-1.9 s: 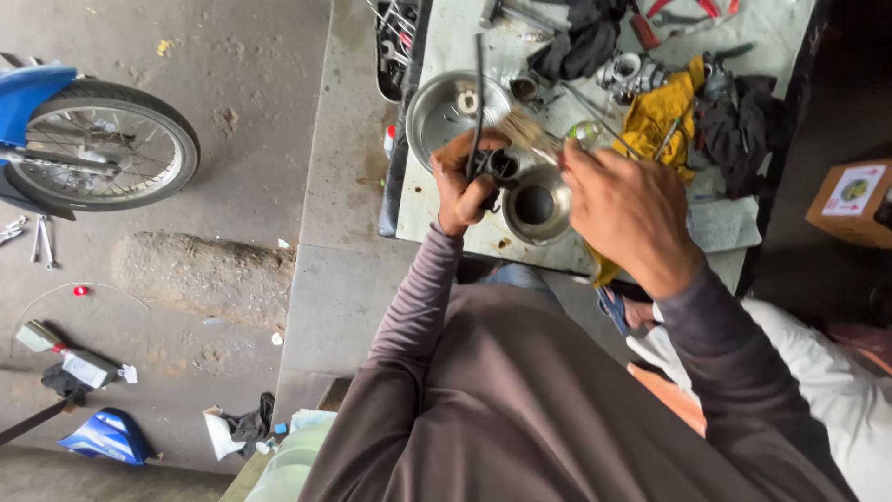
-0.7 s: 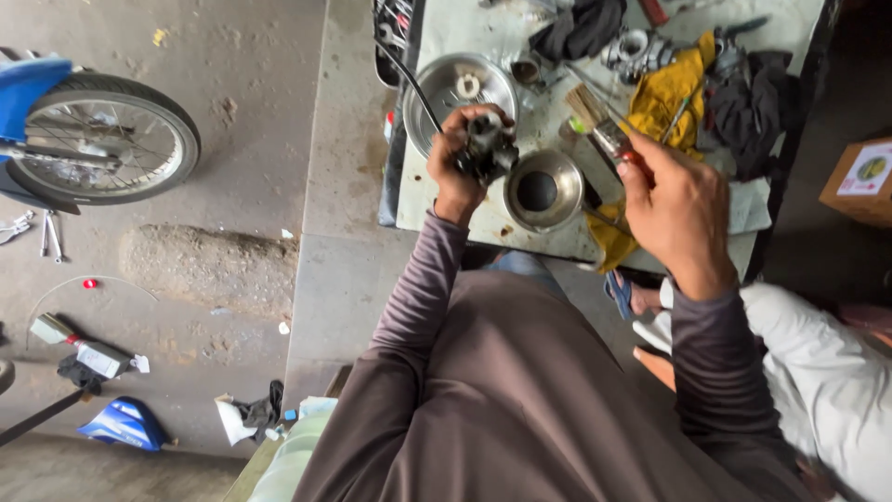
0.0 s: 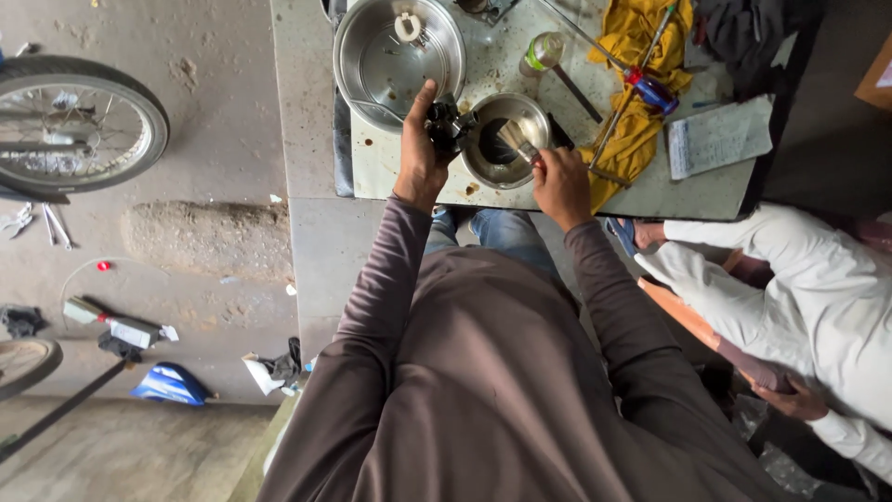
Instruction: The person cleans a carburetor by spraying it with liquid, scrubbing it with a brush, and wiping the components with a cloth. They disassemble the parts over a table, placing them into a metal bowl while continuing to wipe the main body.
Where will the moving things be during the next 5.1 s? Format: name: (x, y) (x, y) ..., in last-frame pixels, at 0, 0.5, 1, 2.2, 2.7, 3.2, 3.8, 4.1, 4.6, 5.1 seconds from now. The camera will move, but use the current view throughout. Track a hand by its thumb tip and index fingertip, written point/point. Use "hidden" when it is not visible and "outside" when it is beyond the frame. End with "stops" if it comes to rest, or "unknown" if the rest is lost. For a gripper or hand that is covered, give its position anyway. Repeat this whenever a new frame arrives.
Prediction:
carburetor body with black hose: (446, 128) (486, 136) (495, 138) (486, 145) (487, 147) (494, 137) (481, 127) stops
small clear plastic bottle with green label: (542, 54) (542, 54) (528, 45) (516, 158) (513, 162) (515, 167) (519, 160) (528, 152) (524, 157) (534, 151)
left hand: (429, 85)/(448, 98) (464, 108)/(485, 113) (491, 133)/(488, 114) (478, 140)/(488, 121) (476, 120)/(491, 114) (464, 95)/(498, 119) (482, 120)/(491, 117) (481, 115)/(486, 116) (490, 117)/(495, 120) (484, 124)/(493, 122)
right hand: (534, 169)/(540, 152) (541, 89)/(572, 51) (517, 43)/(533, 6) (507, 169)/(490, 150) (499, 167)/(485, 147) (498, 172)/(483, 152) (502, 161)/(489, 140) (508, 153)/(495, 135) (503, 157)/(491, 135) (514, 154)/(504, 134)

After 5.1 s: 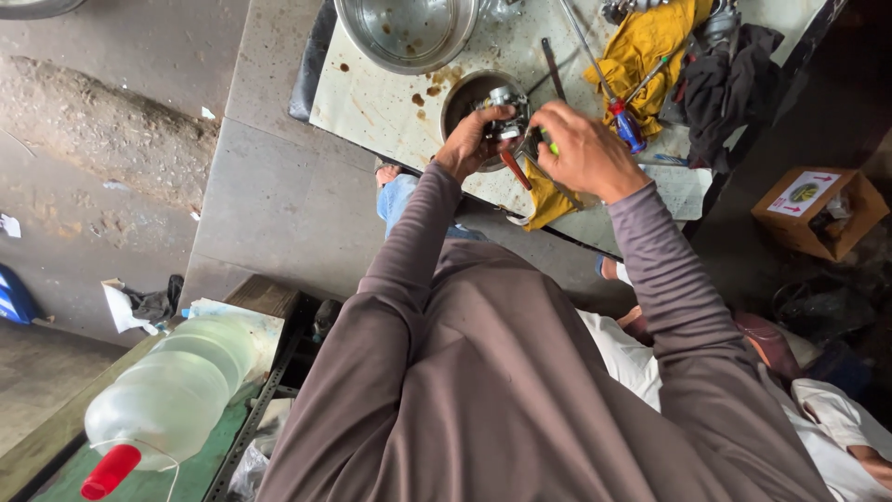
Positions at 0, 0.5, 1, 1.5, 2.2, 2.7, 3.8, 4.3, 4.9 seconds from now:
left hand: (509, 111)/(515, 113) (509, 122)/(502, 99) (480, 108)/(512, 91) (509, 104)/(514, 98) (504, 92)/(519, 111) (501, 85)/(521, 125) (512, 119)/(486, 97) (508, 121)/(496, 94) (516, 128)/(507, 94)
right hand: (541, 146)/(537, 124) (537, 144)/(533, 121) (536, 142)/(530, 114) (533, 145)/(527, 120) (538, 142)/(530, 119) (534, 142)/(527, 118) (526, 142)/(520, 117) (525, 130)/(518, 108) (525, 131)/(517, 108)

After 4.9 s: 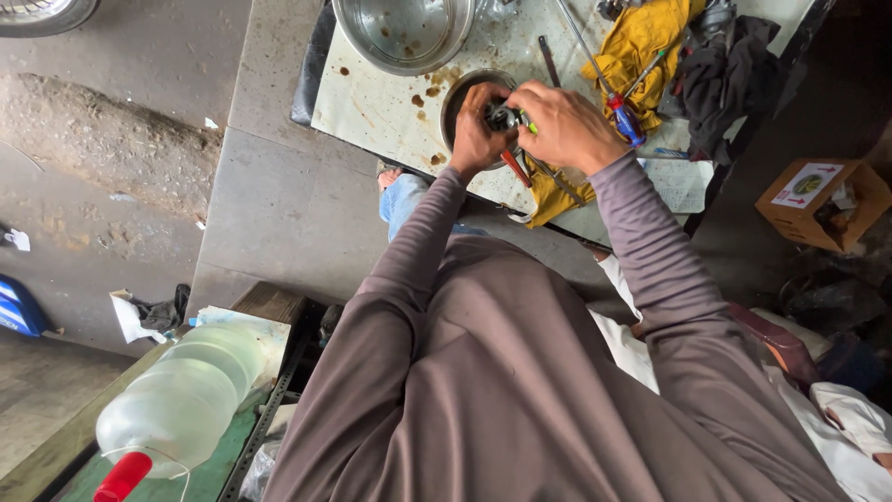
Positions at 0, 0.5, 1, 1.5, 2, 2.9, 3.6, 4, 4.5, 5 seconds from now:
carburetor body with black hose: (499, 116) (496, 112) (505, 122) (503, 121) (503, 121) (500, 120) (508, 124) (516, 120) (515, 112) (522, 119)
small clear plastic bottle with green label: (542, 151) (553, 156) (562, 158) (557, 161) (560, 161) (558, 164) (563, 167) (568, 167) stops
left hand: (515, 129)/(504, 95) (489, 85)/(505, 96) (494, 99)/(512, 100) (500, 98)/(511, 100) (497, 92)/(514, 109) (483, 93)/(509, 119) (504, 91)/(517, 117) (507, 90)/(526, 114) (501, 82)/(528, 111) (519, 94)/(524, 106)
right hand: (523, 131)/(514, 108) (531, 133)/(524, 107) (535, 143)/(527, 117) (518, 144)/(515, 115) (521, 143)/(517, 114) (519, 141)/(513, 111) (527, 143)/(522, 115) (536, 141)/(531, 115) (535, 140)/(534, 112) (544, 140)/(542, 108)

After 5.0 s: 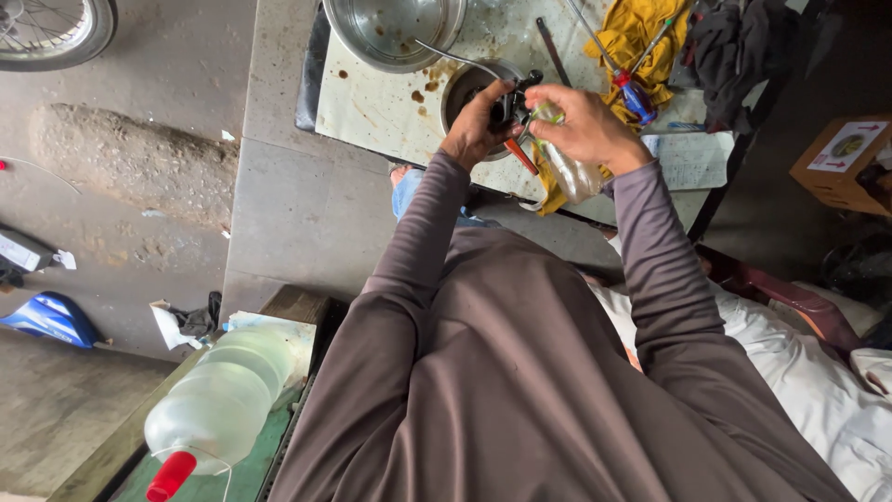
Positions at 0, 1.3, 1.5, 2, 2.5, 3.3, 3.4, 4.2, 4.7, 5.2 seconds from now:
carburetor body with black hose: (513, 107) (501, 104) (511, 102) (528, 111) (524, 109) (534, 108) (535, 111) (550, 119) (532, 144) (506, 126)
small clear plastic bottle with green label: (566, 152) (566, 154) (565, 154) (570, 154) (594, 94) (569, 83) (570, 83) (499, 45) stops
left hand: (507, 82)/(514, 94) (487, 76)/(510, 98) (502, 74)/(527, 98) (518, 76)/(536, 108) (508, 72)/(530, 101) (528, 67)/(540, 105) (531, 71)/(542, 104) (516, 68)/(535, 94) (499, 104)/(515, 112) (488, 102)/(480, 77)
right hand: (531, 128)/(528, 95) (541, 123)/(542, 90) (542, 110)/(548, 92) (543, 118)/(558, 94) (596, 69)/(610, 47) (575, 77)/(592, 60) (574, 78)/(591, 57) (533, 138)/(572, 101) (519, 162)/(547, 121) (496, 149)/(510, 108)

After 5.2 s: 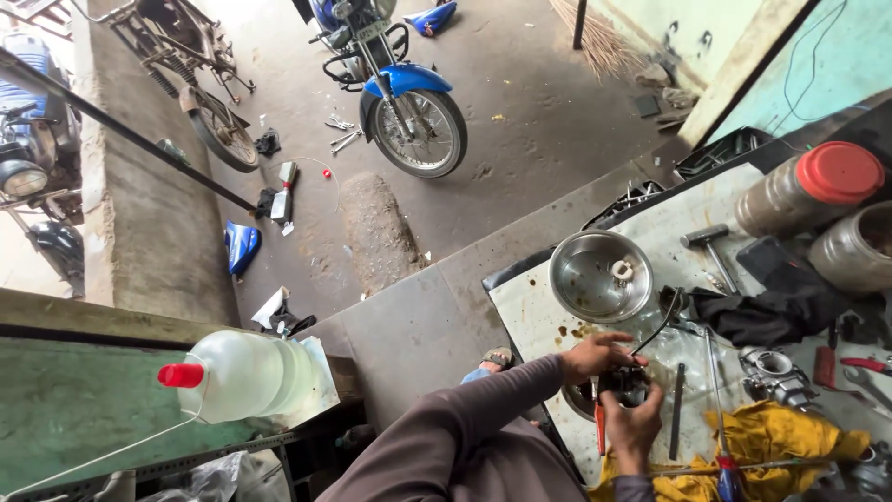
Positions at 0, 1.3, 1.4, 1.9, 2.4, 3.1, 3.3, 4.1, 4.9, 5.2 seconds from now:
carburetor body with black hose: (627, 386) (664, 406) (648, 406) (634, 393) (623, 386) (671, 370) (672, 375) (647, 340) (645, 357) (642, 353)
yellow cloth: (680, 482) (680, 482) (680, 482) (680, 482) (680, 482) (680, 482) (680, 482) (680, 482) (684, 488) outside
left hand: (628, 359)/(637, 340) (628, 363)/(637, 356) (634, 367)/(640, 361) (644, 369)/(643, 368) (645, 356)/(642, 371) (672, 337)/(679, 364) (670, 344)/(679, 368) (646, 311)/(660, 333) (651, 334)/(655, 345) (650, 332)/(652, 344)
right hand: (606, 391)/(641, 377) (685, 399)/(691, 385) (673, 392)/(669, 383) (655, 378)/(673, 378) (633, 377)/(650, 364) (653, 384)/(698, 371) (656, 393)/(701, 379) (701, 485)/(731, 490) outside outside

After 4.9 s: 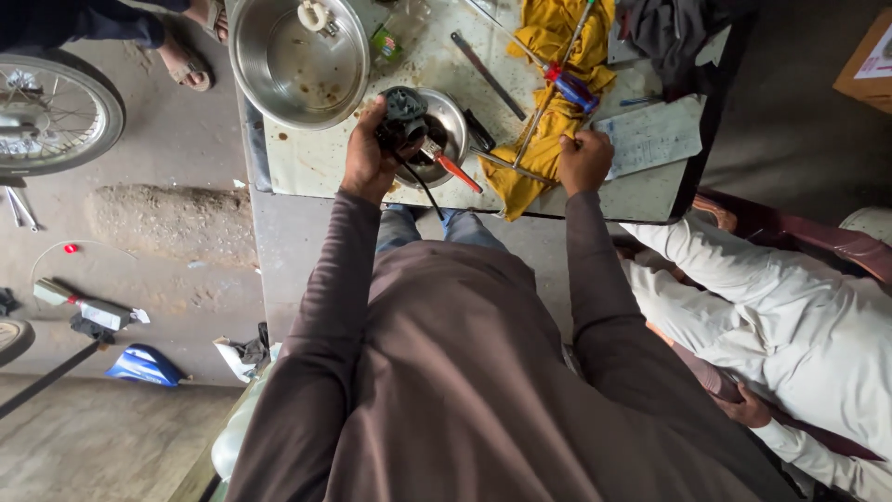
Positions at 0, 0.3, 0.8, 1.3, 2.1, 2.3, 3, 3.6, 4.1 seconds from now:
carburetor body with black hose: (401, 121) (397, 121) (410, 126) (407, 139) (383, 148) (382, 141) (333, 153) (329, 149) (322, 135)
yellow cloth: (537, 158) (576, 135) (620, 98) (377, 74) (331, 142) (359, 159) (336, 163) (310, 200) (328, 174)
left hand: (377, 100)/(395, 99) (374, 100)/(394, 101) (372, 92)/(410, 96) (389, 102)/(410, 85) (369, 96)/(392, 117) (360, 103)/(376, 108) (332, 130)/(342, 122) (312, 137)/(326, 122) (308, 135)/(319, 112)
right hand: (563, 138)/(576, 138) (614, 130)/(618, 129) (674, 89)/(664, 61) (405, 122)/(400, 81) (385, 146)/(375, 111) (399, 145)/(403, 127) (374, 196)/(352, 175) (353, 146)/(362, 131) (378, 108)/(380, 99)

